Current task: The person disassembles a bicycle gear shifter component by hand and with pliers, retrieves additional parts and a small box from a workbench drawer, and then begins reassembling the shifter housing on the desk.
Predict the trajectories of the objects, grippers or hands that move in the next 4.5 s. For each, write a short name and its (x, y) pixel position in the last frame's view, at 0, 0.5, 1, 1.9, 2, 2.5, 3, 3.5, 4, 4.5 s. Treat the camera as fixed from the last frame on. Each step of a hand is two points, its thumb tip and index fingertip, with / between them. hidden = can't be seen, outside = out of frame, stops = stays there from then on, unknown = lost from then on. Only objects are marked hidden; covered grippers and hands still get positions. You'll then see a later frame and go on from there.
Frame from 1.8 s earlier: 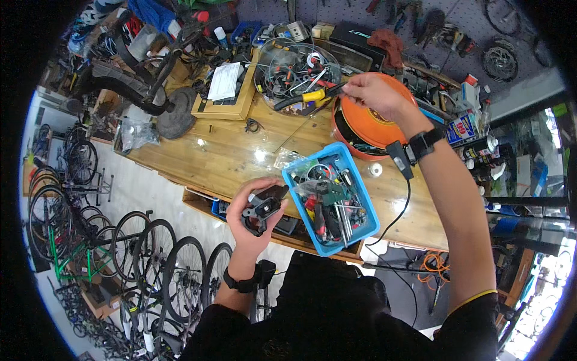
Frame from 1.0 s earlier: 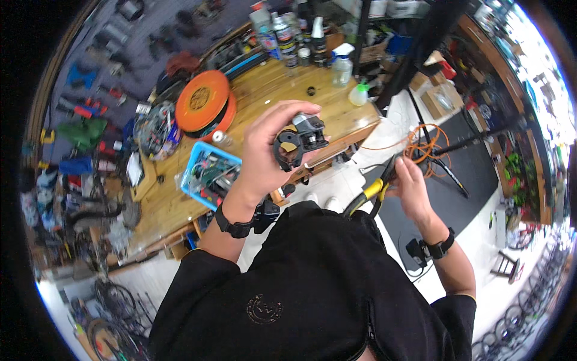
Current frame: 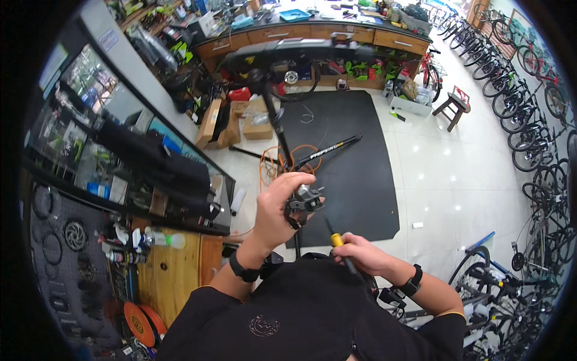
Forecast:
black and silver lever housing: (304, 203) (417, 107) (421, 58) (388, 20) (379, 16) (347, 7) (343, 2) (334, 0) (326, 5) (320, 7)
yellow-handled needle-nose pliers: (337, 241) (457, 133) (449, 74) (404, 24) (395, 20) (361, 4) outside outside (337, 1) (330, 18)
left hand: (317, 201)/(312, 179) (425, 112)/(425, 97) (424, 60)/(423, 50) (387, 22)/(387, 14) (377, 18)/(377, 11) (345, 8)/(345, 2) (340, 3)/outside (332, 1)/outside (324, 6)/(324, 3) (318, 8)/(317, 5)
right hand: (334, 247)/(332, 247) (462, 135)/(450, 130) (453, 74)/(449, 69) (409, 21)/(403, 21) (399, 17)/(394, 17) (366, 1)/outside outside outside outside (332, 18)/(335, 17)

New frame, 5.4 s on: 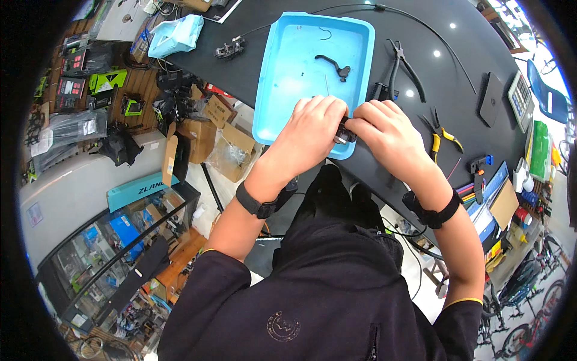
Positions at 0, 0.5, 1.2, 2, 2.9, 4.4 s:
black and silver lever housing: (344, 131) (308, 118) (297, 115) (305, 118) (273, 124) (276, 127)
small metal push-rod screw: hidden (320, 114) (327, 111) (327, 111) (327, 111) (316, 127)
left hand: (331, 131)/(341, 113) (296, 117)/(302, 104) (285, 117)/(289, 103) (294, 127)/(296, 110) (323, 121)/(318, 105) (318, 133)/(313, 123)
right hand: (362, 137)/(354, 126) (329, 115)/(330, 112) (338, 105)/(335, 102) (342, 111)/(336, 97) (382, 145)/(378, 133) (324, 126)/(323, 127)

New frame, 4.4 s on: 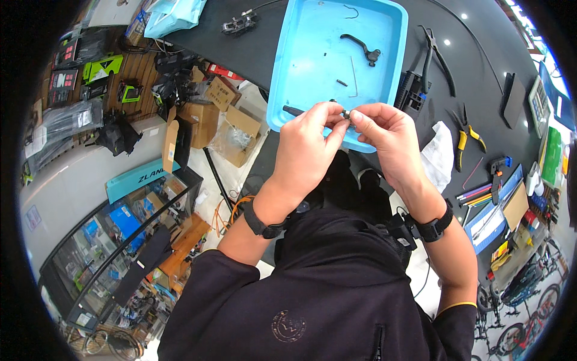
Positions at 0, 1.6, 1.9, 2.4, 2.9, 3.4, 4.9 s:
black and silver lever housing: (296, 112) (331, 109) (393, 177) (413, 215) (418, 238) (420, 236) (414, 254)
small metal push-rod screw: (344, 115) (323, 83) stops
left hand: (345, 121)/(339, 110) (326, 118)/(321, 106) (371, 170)/(375, 141) (363, 205)/(400, 164) (361, 194)/(378, 154) (364, 207)/(369, 170) (374, 222)/(405, 196)
right hand: (353, 114)/(351, 115) (415, 131)/(404, 145) (397, 186)/(414, 129) (411, 218)/(456, 178) (410, 247)/(471, 223) (415, 237)/(472, 197) (421, 240)/(465, 219)

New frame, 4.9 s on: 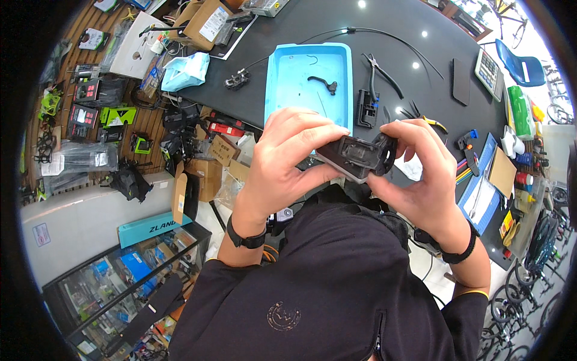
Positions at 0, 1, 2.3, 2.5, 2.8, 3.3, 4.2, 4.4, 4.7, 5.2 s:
black and silver lever housing: (357, 155) (351, 150) (328, 122) (342, 129) (353, 131) (360, 137) (362, 137) (357, 134) (339, 128) (329, 125)
left hand: (341, 170)/(343, 131) (349, 175)/(340, 129) (306, 107)/(337, 109) (322, 102)/(354, 119) (332, 97)/(370, 123) (340, 100)/(377, 136) (352, 116)/(380, 134) (346, 111)/(375, 127) (336, 116)/(355, 121) (322, 113)/(343, 115)
right hand: (378, 171)/(388, 131) (373, 172)/(384, 131) (410, 154)/(411, 157) (434, 165)/(436, 171) (438, 170)/(440, 175) (439, 155)/(446, 159) (440, 156)/(445, 157) (441, 156)/(445, 157) (433, 145)/(446, 132) (420, 137)/(430, 123)

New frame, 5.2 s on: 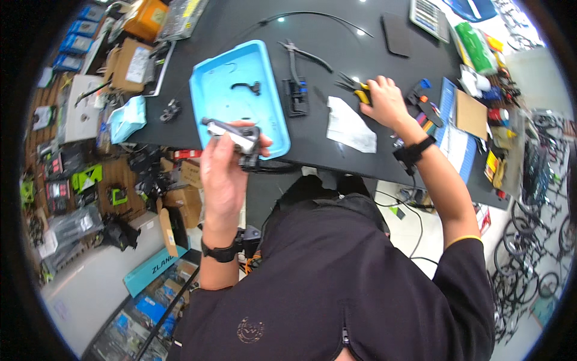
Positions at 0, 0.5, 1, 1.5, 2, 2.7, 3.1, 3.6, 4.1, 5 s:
black and silver lever housing: (236, 140) (235, 139) (212, 143) (199, 145) (213, 167) (215, 173) (213, 173) (215, 180) (222, 175) (206, 175)
black bent-nose snap ring pliers: (292, 49) (292, 49) (296, 48) (252, 113) (273, 157) (278, 164) (282, 162) (276, 167) (270, 172) (317, 133)
left hand: (222, 133)/(250, 123) (224, 135)/(248, 125) (191, 144)/(222, 124) (181, 152)/(214, 106) (211, 184)/(230, 117) (220, 193)/(230, 122) (220, 192)/(224, 121) (215, 199)/(229, 131) (220, 193)/(233, 135) (171, 174)/(226, 141)
right hand: (365, 104)/(372, 87) (324, 80)/(339, 60) (295, 64)/(313, 52) (308, 127)/(300, 82) (332, 149)/(323, 112) (341, 153)/(325, 118) (346, 151)/(325, 113) (349, 153)/(317, 110) (346, 161)/(311, 117) (367, 136)/(350, 82)

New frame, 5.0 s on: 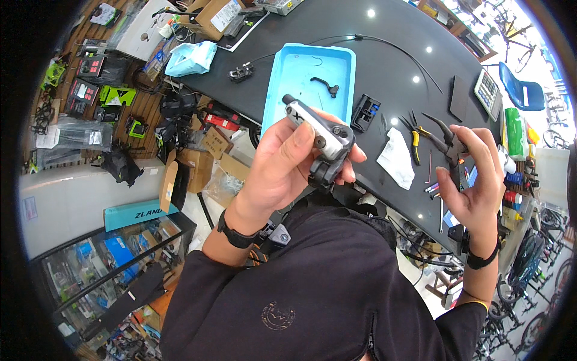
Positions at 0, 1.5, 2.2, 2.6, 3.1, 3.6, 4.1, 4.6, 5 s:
black and silver lever housing: (321, 137) (329, 143) (343, 169) (343, 175) (343, 170) (346, 174) (346, 168) (352, 171) (354, 169)
black bent-nose snap ring pliers: (453, 149) (423, 164) (420, 210) (417, 211) (413, 214) (412, 214) (412, 209) stops
left hand: (297, 117)/(345, 120) (359, 192)/(345, 124) (376, 207)/(354, 147) (375, 211)/(361, 164) (371, 211)/(354, 156) (374, 213)/(356, 161) (370, 208)/(352, 155) (375, 204)/(357, 157) (372, 208)/(357, 159)
right hand: (440, 169)/(453, 128) (387, 193)/(398, 162) (407, 220)/(423, 210) (406, 221)/(423, 210) (405, 222)/(422, 214) (404, 225)/(419, 216) (408, 221)/(422, 209) (404, 229)/(420, 209) (410, 223)/(422, 208)

